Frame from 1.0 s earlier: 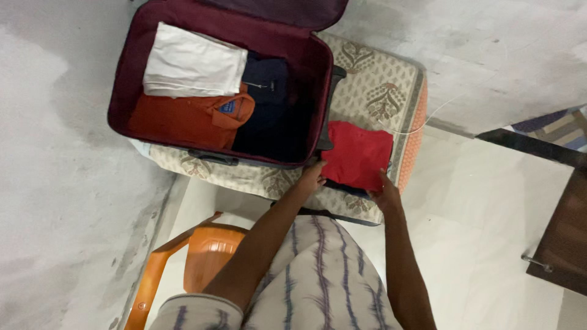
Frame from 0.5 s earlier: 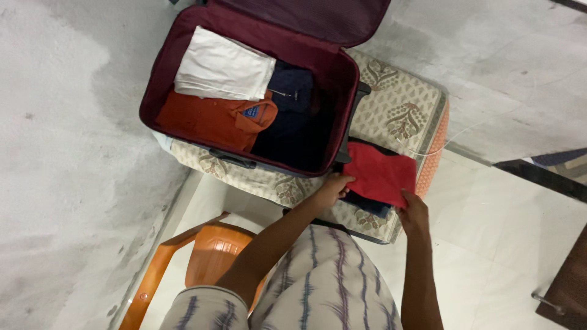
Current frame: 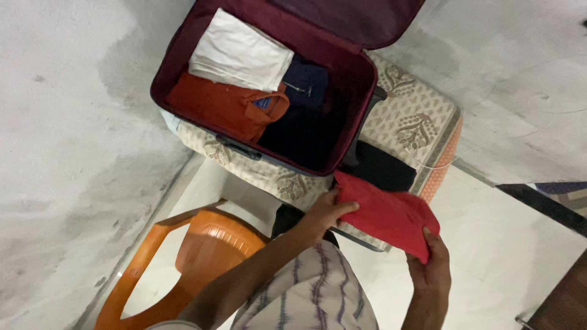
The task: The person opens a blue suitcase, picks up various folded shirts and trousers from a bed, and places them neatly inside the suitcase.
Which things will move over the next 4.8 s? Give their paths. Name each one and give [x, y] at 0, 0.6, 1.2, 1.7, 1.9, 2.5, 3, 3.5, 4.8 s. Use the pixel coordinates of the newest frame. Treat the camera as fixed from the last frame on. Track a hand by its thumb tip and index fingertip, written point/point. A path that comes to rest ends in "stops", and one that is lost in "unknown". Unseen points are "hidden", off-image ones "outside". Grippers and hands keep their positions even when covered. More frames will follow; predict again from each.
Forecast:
red folded garment: [387, 215] [305, 173] [306, 113] [305, 145] [305, 151] [297, 141] [290, 134] stops
black folded garment: [381, 169] [381, 169] [381, 169] [381, 169] [381, 169] [381, 169] [381, 169] [373, 174] [386, 182]
left hand: [357, 203]/[355, 201] [261, 159]/[267, 151] [275, 105]/[274, 99] [277, 148]/[274, 145] [272, 153]/[270, 152] [273, 139]/[262, 139] [346, 162]/[341, 156] [368, 184]/[358, 160] [373, 182]/[375, 170]
right hand: [428, 228]/[420, 217] [341, 174]/[337, 166] [329, 119]/[329, 122] [312, 158]/[320, 157] [314, 161]/[319, 163] [310, 143]/[318, 140] [370, 162]/[378, 156] [388, 182]/[409, 173] [389, 192]/[415, 175]

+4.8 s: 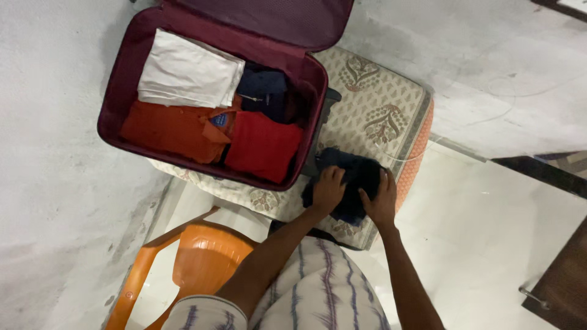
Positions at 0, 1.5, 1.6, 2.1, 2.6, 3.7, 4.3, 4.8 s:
black folded garment: [356, 182] [291, 199] [275, 192] [193, 165] [140, 137] [158, 128] [163, 126] [179, 121]
left hand: [343, 183]/[343, 170] [244, 203]/[239, 189] [221, 195]/[216, 183] [127, 155]/[120, 145] [81, 131]/[70, 123] [119, 104]/[113, 97] [131, 114]/[127, 104] [172, 131]/[167, 114]
right hand: [361, 190]/[384, 171] [329, 201]/[333, 189] [318, 196]/[324, 182] [238, 171]/[248, 159] [182, 141]/[190, 130] [183, 117]/[192, 119] [177, 123]/[190, 120] [187, 124]/[193, 120]

